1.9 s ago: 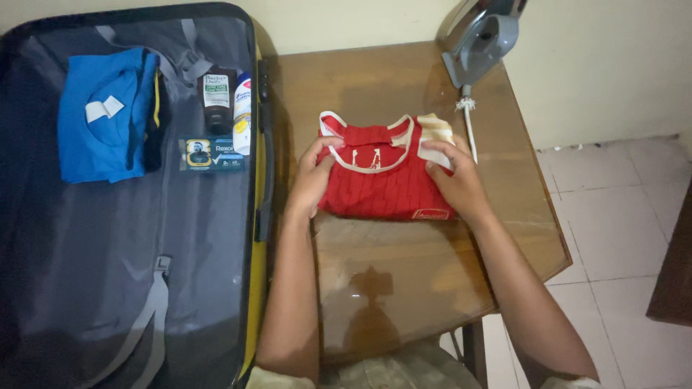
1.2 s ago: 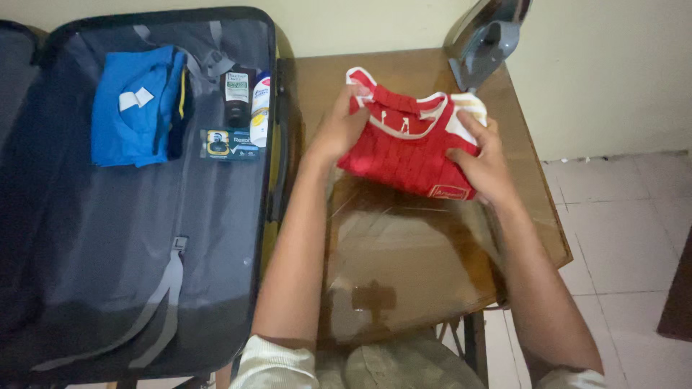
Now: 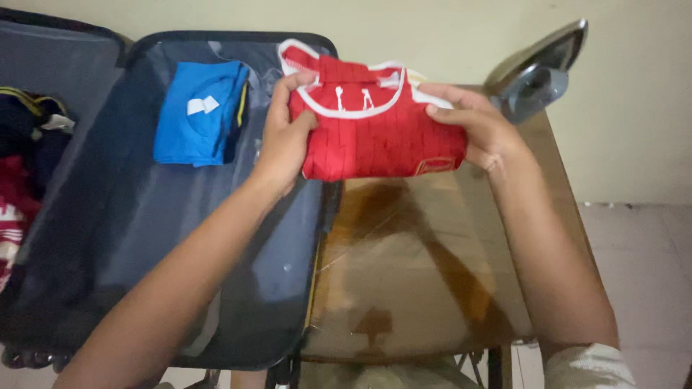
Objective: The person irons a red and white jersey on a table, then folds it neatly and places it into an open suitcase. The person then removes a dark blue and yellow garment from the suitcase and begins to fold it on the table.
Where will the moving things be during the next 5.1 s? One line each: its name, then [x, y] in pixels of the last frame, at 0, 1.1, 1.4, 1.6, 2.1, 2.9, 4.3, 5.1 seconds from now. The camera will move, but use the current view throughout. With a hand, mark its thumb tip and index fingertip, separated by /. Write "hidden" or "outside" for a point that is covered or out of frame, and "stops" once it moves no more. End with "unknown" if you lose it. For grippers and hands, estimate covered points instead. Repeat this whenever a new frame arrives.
red and white jersey: [376, 125] [203, 109] [169, 96] [153, 96] [123, 87] [118, 98] [0, 127] [0, 127]
dark blue and yellow garment: [19, 121] [19, 121] [19, 121] [19, 121] [19, 121] [19, 121] [19, 121] outside
left hand: [314, 120]/[314, 78] [179, 152]/[158, 122] [168, 155]/[137, 126] [162, 150]/[124, 119] [159, 148]/[112, 127] [154, 141]/[102, 118] outside outside
right hand: [430, 109]/[420, 87] [251, 71]/[238, 58] [213, 60]/[196, 43] [202, 59]/[184, 42] [161, 47]/[145, 31] [147, 63]/[145, 53] [50, 116]/outside outside

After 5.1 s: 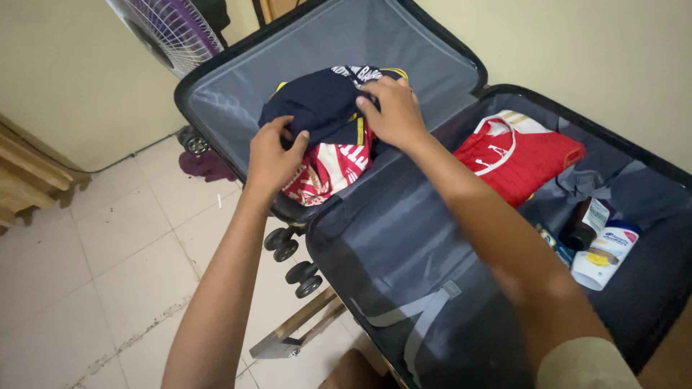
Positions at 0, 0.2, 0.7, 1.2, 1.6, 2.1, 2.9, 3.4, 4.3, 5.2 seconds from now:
dark blue and yellow garment: [322, 105] [325, 98] [444, 109] [564, 147] outside outside outside outside outside outside
left hand: [306, 135]/[290, 116] [315, 126]/[284, 105] [400, 116]/[383, 64] [575, 105]/[571, 78] outside outside outside outside outside outside
right hand: [363, 102]/[367, 79] [377, 68]/[378, 67] [545, 70]/[515, 70] [625, 184]/[631, 152] outside outside outside outside outside outside

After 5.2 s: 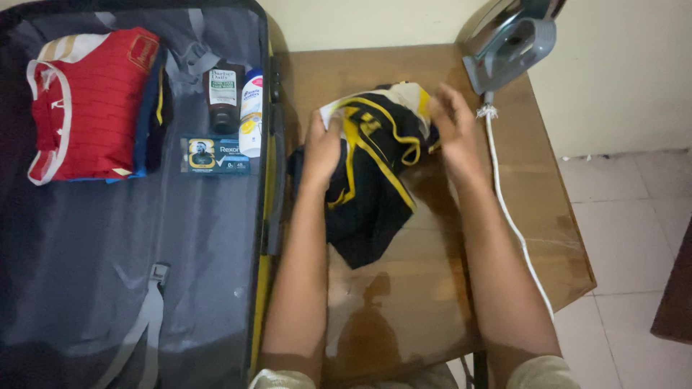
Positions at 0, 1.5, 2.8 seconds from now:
dark blue and yellow garment: [368, 168] [384, 162] [370, 164]
left hand: [336, 113]/[334, 112] [361, 130]/[354, 102] [312, 119]/[332, 110]
right hand: [433, 103]/[437, 86] [426, 115]/[432, 104] [419, 136]/[421, 101]

